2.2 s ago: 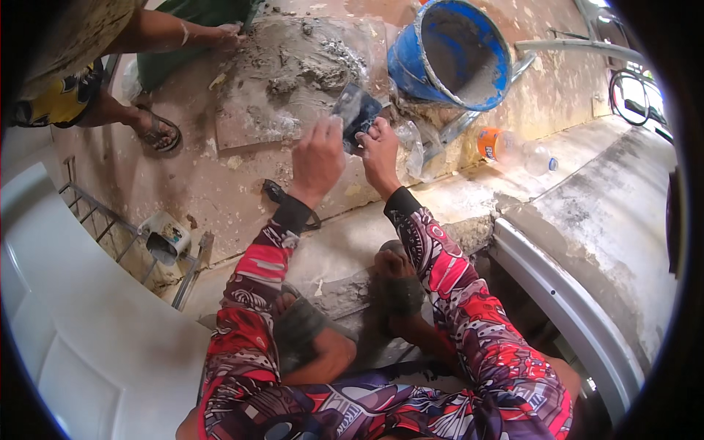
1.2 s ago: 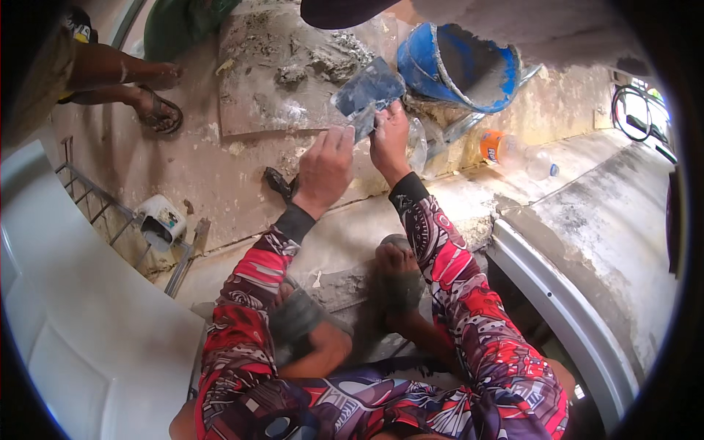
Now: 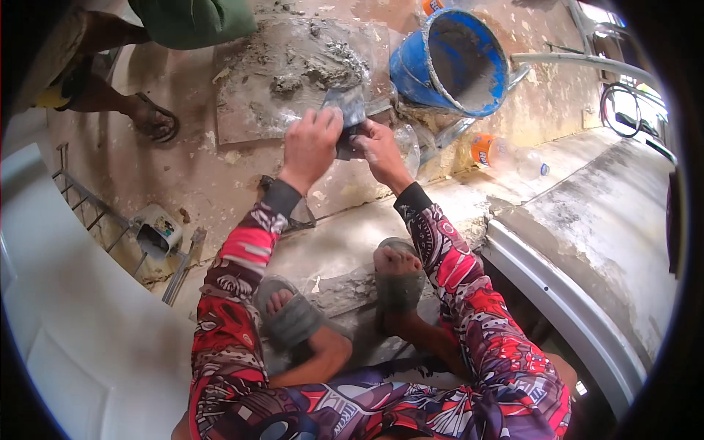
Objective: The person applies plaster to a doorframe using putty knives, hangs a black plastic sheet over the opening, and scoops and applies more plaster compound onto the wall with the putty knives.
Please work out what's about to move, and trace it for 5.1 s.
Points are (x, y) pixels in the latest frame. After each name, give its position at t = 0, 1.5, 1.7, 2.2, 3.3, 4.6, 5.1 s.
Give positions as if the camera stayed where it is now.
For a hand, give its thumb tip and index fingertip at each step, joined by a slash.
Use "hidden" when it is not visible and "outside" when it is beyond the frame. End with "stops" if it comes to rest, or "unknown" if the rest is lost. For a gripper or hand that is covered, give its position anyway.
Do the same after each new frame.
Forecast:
blue metal putty knife blade: (343, 109) (323, 137) (330, 130) (323, 81) (341, 51) (348, 82) (359, 111)
dark metal putty knife blade: (350, 141) (375, 116) (369, 113) (363, 128) (364, 114) (359, 106) (360, 134)
left hand: (331, 130)/(338, 115) (308, 124)/(315, 121) (321, 114)/(332, 114) (307, 73)/(309, 78) (329, 55)/(328, 51) (342, 90)/(345, 84) (336, 137)/(353, 117)
right hand: (356, 139)/(347, 127) (387, 129)/(388, 115) (374, 131)/(376, 106) (381, 143)/(384, 114) (374, 121)/(380, 113) (370, 108)/(370, 100) (369, 136)/(369, 119)

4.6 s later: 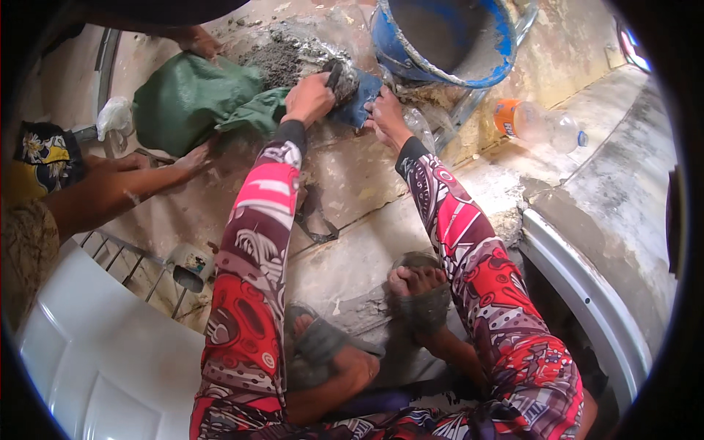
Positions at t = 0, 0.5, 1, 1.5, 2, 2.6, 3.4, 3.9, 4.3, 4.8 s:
blue metal putty knife blade: (333, 78) (340, 117) (309, 226) hidden hidden hidden hidden hidden hidden hidden
dark metal putty knife blade: (357, 99) (358, 136) (346, 217) hidden hidden hidden hidden hidden hidden hidden
left hand: (328, 90)/(332, 81) (322, 154)/(333, 127) (287, 280)/(286, 240) unknown
right hand: (370, 98)/(367, 89) (368, 137)/(365, 115) (367, 231)/(353, 176) unknown

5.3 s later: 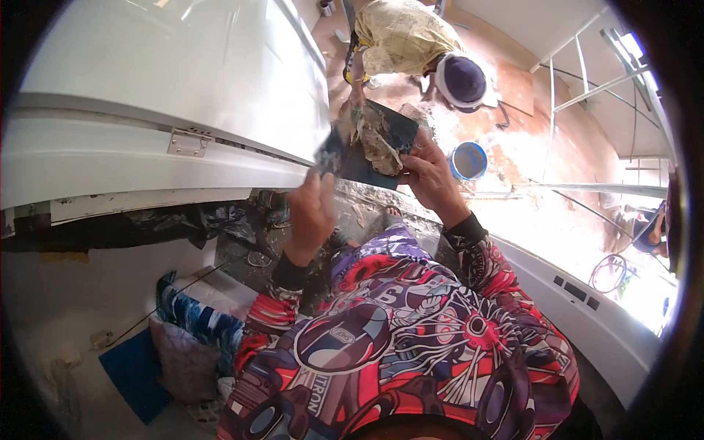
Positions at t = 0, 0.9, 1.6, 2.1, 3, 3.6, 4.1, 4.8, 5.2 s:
blue metal putty knife blade: (329, 154) (319, 146) (326, 177) (290, 168) (278, 203) (83, 177) hidden hidden hidden
dark metal putty knife blade: (374, 144) (373, 153) (361, 161) (364, 153) (319, 177) (333, 184) (345, 155) (351, 146) (344, 150)
left hand: (327, 179)/(325, 175) (317, 170)/(315, 182) (310, 163)/(323, 159) (283, 181)/(273, 169) (261, 229)/(261, 217) (102, 194)/(91, 190) unknown
right hand: (403, 159)/(399, 123) (397, 164)/(389, 133) (390, 165)/(380, 136) (390, 162)/(378, 129) (347, 175)/(328, 143) (359, 191)/(341, 154) (372, 161)/(355, 131) (376, 150)/(360, 121) (369, 153)/(352, 125)

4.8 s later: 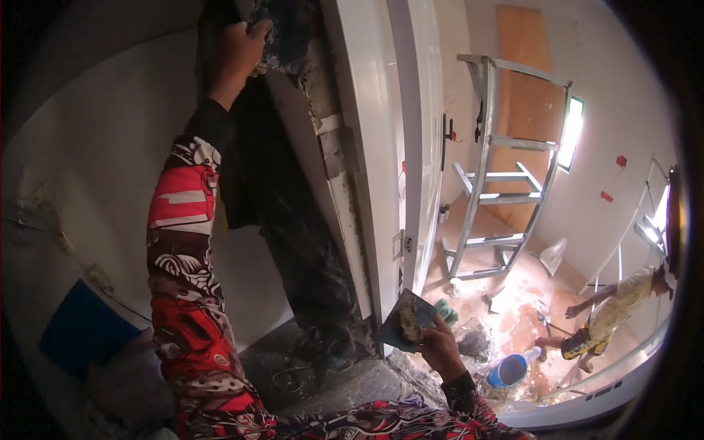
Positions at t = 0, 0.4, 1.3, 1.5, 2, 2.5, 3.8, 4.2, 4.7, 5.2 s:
blue metal putty knife blade: (282, 35) (270, 35) (272, 38) (260, 35) (259, 35) (237, 44) (359, 308) (361, 306) (349, 210) (272, 58)
dark metal putty knife blade: (407, 321) (401, 322) (401, 319) (401, 319) (399, 321) (390, 316) (391, 316) (384, 318) (387, 315) (389, 305)
left hand: (270, 26)/(251, 25) (258, 17)/(237, 20) (264, 18)/(249, 23) (249, 9)/(246, 17) (267, 5)/(244, 12) (229, 14)/(211, 13) (346, 311)/(339, 304) (341, 309)/(342, 304) (318, 229)/(315, 224) (257, 46)/(260, 40)
right hand: (423, 329)/(421, 307) (417, 330)/(414, 307) (417, 328)/(413, 307) (416, 327)/(413, 307) (415, 328)/(412, 309) (407, 325)/(403, 306) (408, 325)/(408, 300) (404, 324)/(404, 299) (401, 330)/(399, 313) (407, 312)/(405, 294)

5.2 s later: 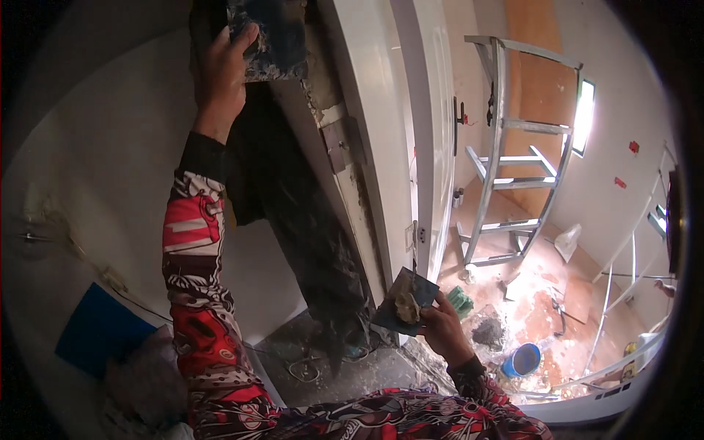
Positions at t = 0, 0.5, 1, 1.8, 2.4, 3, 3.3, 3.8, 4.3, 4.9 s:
blue metal putty knife blade: (268, 38) (270, 34) (249, 27) (269, 43) (263, 43) (246, 37) (257, 38) (254, 32) (232, 31) (257, 33)
dark metal putty knife blade: (405, 301) (401, 298) (400, 302) (395, 303) (395, 303) (397, 306) (396, 305) (396, 309) (395, 310) (391, 312)
left hand: (250, 26)/(254, 21) (258, 20)/(248, 29) (239, 0)/(241, 4) (264, 10)/(251, 22) (274, 6)/(254, 4) (249, 7)/(237, 18) (267, 19)/(257, 21) outside/(243, 8) outside/(232, 3) outside/(242, 8)
right hand: (424, 309)/(421, 289) (421, 306)/(418, 284) (408, 326)/(409, 299) (411, 312)/(410, 289) (410, 313)/(407, 291) (412, 314)/(408, 294) (414, 314)/(410, 293) (412, 318)/(409, 297) (411, 317)/(408, 297) (405, 322)/(404, 299)

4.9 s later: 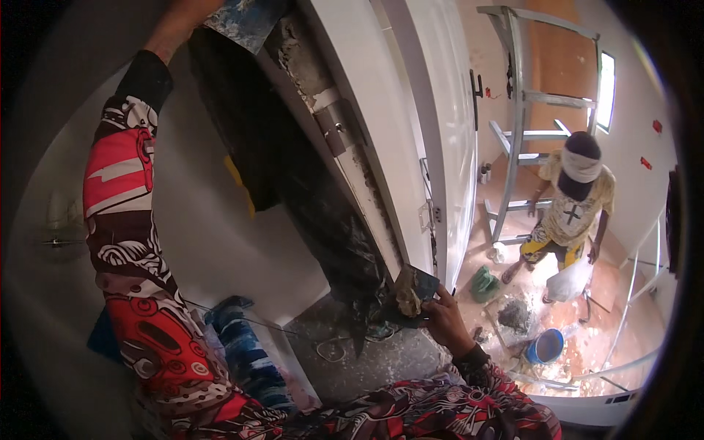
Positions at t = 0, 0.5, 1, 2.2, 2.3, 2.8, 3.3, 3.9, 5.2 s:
blue metal putty knife blade: (246, 19) (214, 17) (229, 64) (249, 53) (240, 47) (199, 37) (390, 283) (444, 316) (513, 291)
dark metal putty knife blade: (409, 296) (414, 294) (412, 296) (413, 296) (411, 295) (410, 297) (434, 294) (488, 304) (509, 315)
left hand: outside outside (220, 37)/(212, 40) (254, 20)/(227, 22) (246, 11)/(220, 14) outside/(174, 3) (383, 267)/(388, 264) (436, 311)/(438, 311) (492, 280)/(506, 274)
right hand: (424, 307)/(423, 283) (428, 303)/(426, 282) (427, 303)/(425, 281) (428, 305)/(425, 283) (425, 304)/(424, 282) (426, 304)/(422, 283) (448, 302)/(449, 279) (493, 320)/(498, 303) (521, 319)/(524, 310)

